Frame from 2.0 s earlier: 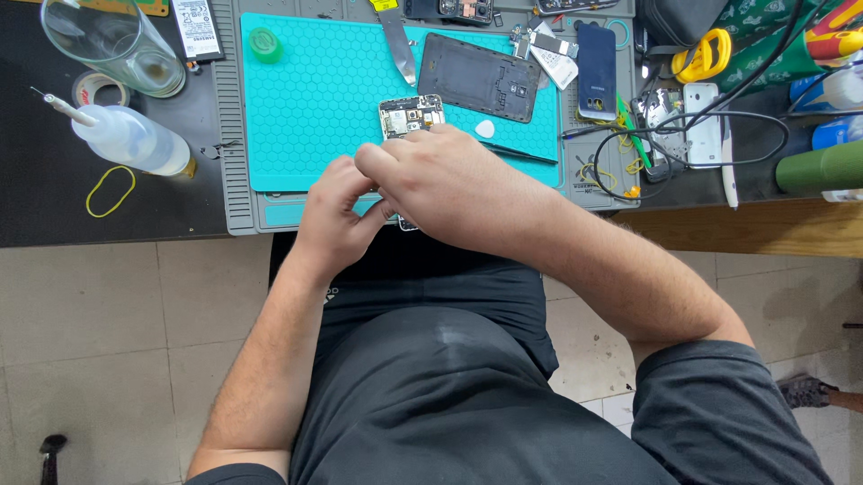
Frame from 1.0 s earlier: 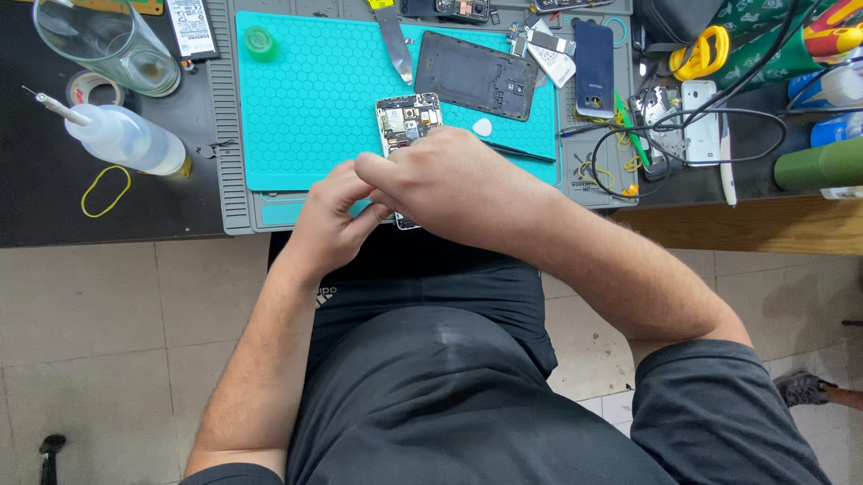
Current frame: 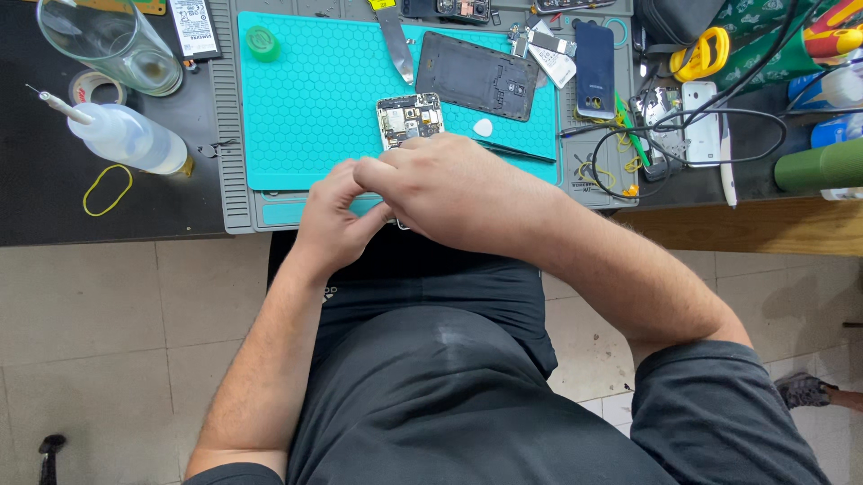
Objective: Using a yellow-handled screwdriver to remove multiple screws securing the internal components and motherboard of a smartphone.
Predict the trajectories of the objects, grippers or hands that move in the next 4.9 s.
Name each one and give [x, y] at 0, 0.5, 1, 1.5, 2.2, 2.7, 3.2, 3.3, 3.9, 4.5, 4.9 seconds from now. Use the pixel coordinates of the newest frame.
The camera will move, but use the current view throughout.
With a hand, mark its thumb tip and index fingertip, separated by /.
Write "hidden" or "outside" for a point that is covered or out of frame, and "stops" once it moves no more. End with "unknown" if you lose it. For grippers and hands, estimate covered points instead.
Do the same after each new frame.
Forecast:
yellow-handled screwdriver: hidden hidden hidden hidden hidden [428, 164] [465, 144] [467, 143] [471, 149] [441, 182] [421, 205]
left hand: [404, 199]/[387, 204] [399, 194]/[380, 196] [376, 207]/[366, 195] [382, 206]/[375, 194] [382, 206]/[385, 192] [393, 203]/[386, 203] [382, 143]/[372, 147] [366, 70]/[360, 79] [359, 32]/[361, 39] [394, 237]/[405, 192] [399, 239]/[408, 181]
right hand: [384, 203]/[383, 187] [377, 197]/[389, 181] [398, 194]/[384, 184] [400, 185]/[376, 178] [414, 180]/[381, 174] [442, 166]/[403, 143] [476, 145]/[450, 119] [479, 140]/[456, 114] [469, 151]/[464, 127] [407, 203]/[404, 192] [419, 194]/[420, 186]

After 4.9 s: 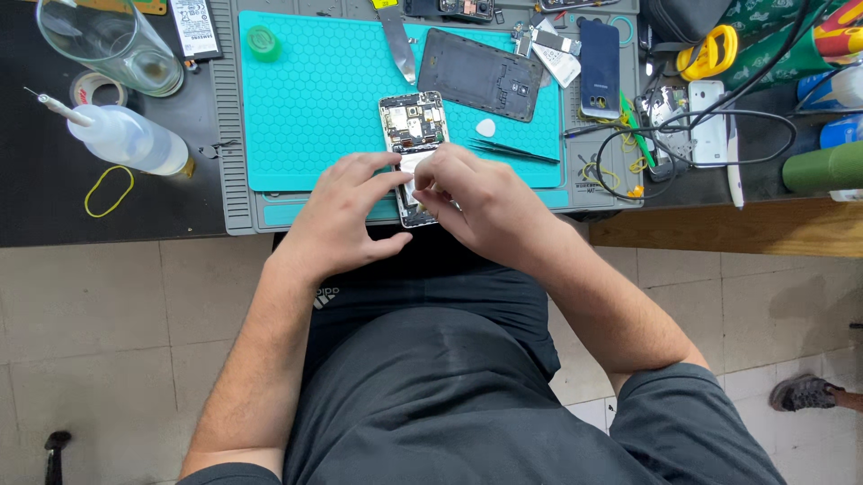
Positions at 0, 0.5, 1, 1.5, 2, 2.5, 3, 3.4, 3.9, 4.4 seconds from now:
opened smartphone with exposed motherboard: [417, 158] [421, 149] stops
left hand: [401, 239]/[410, 181] [405, 221]/[410, 172] [402, 214]/[407, 166] [400, 219]/[404, 168] [405, 222]/[406, 168] [400, 216]/[398, 171] [393, 203]/[401, 208] [397, 213]/[395, 200] [379, 199]/[380, 204] [379, 202]/[381, 204]
right hand: [420, 195]/[422, 187] [407, 197]/[406, 192] [401, 203]/[385, 197] [395, 201]/[366, 185] [389, 207]/[374, 187] [390, 209]/[383, 194] [383, 206]/[395, 187] [394, 207]/[392, 190] [407, 201]/[397, 198] [405, 200]/[396, 197]

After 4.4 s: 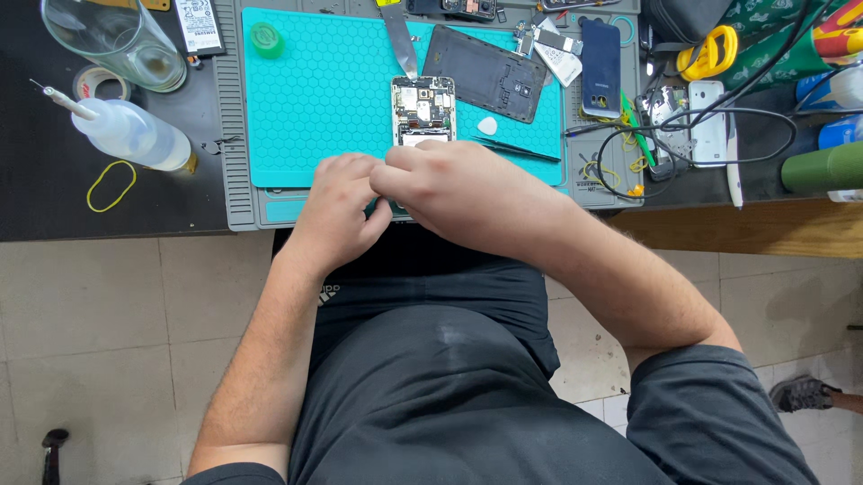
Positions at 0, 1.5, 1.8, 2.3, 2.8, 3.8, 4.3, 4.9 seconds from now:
yellow-handled screwdriver: hidden [478, 145] [453, 159] [448, 162] hidden hidden hidden hidden
left hand: [383, 199]/[385, 201] [367, 69]/[375, 54] [408, 161]/[406, 143] [411, 163]/[408, 144] [411, 162]/[408, 145] [399, 170]/[405, 144] [410, 176]/[407, 144] [405, 169]/[407, 144]
right hand: [409, 196]/[401, 193] [479, 141]/[479, 122] [440, 163]/[426, 142] [433, 167]/[424, 151] [421, 182]/[417, 171] [396, 184]/[392, 176] [385, 183]/[402, 170] [398, 179]/[403, 167]

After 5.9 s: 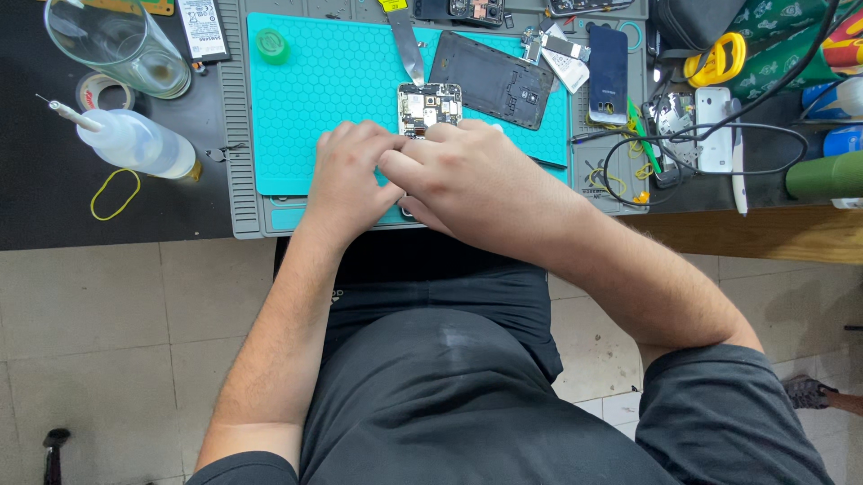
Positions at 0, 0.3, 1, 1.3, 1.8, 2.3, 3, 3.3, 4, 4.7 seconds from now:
yellow-handled screwdriver: hidden hidden hidden [446, 168] [499, 140] [522, 157] [472, 180] [467, 180] hidden hidden
left hand: [410, 173]/[409, 152] [408, 174]/[408, 151] [413, 172]/[413, 151] [418, 189]/[418, 177] [401, 99]/[404, 101] [357, 43]/[375, 30] [423, 155]/[423, 138] [425, 155]/[424, 138] [422, 159]/[423, 140] [403, 164]/[425, 139]
right hand: [410, 196]/[402, 169] [418, 198]/[412, 174] [448, 194]/[429, 199] [462, 171]/[448, 173] [514, 138]/[513, 139] [524, 152]/[536, 123] [465, 184]/[464, 162] [459, 185]/[456, 169] [423, 196]/[431, 176] [437, 196]/[404, 181]

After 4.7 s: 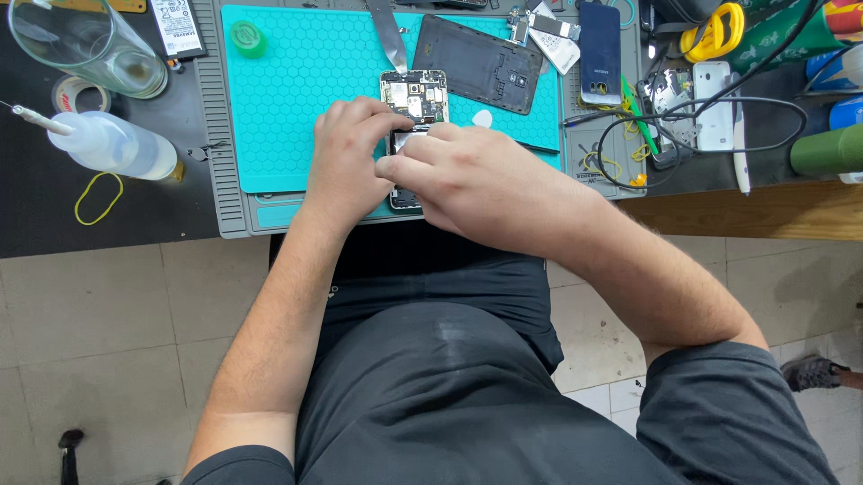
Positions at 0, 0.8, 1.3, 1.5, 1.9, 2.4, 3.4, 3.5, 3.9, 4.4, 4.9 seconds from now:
yellow-handled screwdriver: hidden hidden hidden hidden hidden [476, 132] [504, 166] [497, 171] [486, 171] [481, 175] [468, 181]
left hand: [390, 157]/[411, 130] [399, 153]/[411, 131] [397, 154]/[410, 132] [400, 152]/[411, 131] [408, 147]/[411, 131] [419, 154]/[420, 153] [408, 134]/[396, 117] [412, 148]/[403, 125] [409, 154]/[404, 130] stops
right hand: [422, 188]/[387, 175] [420, 180]/[415, 176] [445, 189]/[415, 185] [432, 188]/[418, 181] [436, 176]/[421, 182] [481, 133]/[468, 127] [497, 164]/[500, 138] [489, 168]/[487, 145] [477, 169]/[477, 156] [473, 171]/[479, 169] [453, 175]/[465, 177]

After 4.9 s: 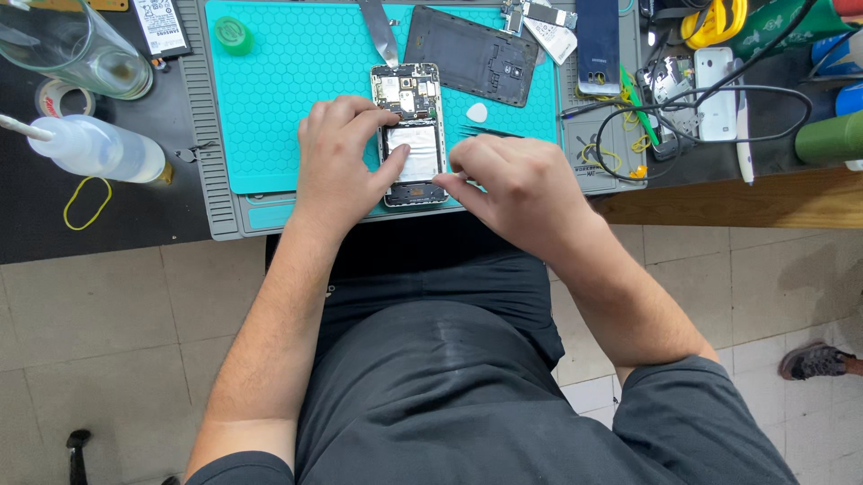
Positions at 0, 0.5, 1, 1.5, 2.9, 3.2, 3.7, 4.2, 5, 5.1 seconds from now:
yellow-handled screwdriver: [461, 176] hidden hidden hidden hidden hidden [440, 186] hidden hidden hidden
right hand: [446, 171]/[459, 173] [422, 188]/[440, 190] [426, 180]/[445, 175] [444, 191]/[403, 178] [444, 184]/[433, 177] [433, 179]/[461, 185] [462, 178]/[423, 170] [439, 181]/[452, 181] [424, 184]/[435, 169] [431, 181]/[424, 177]

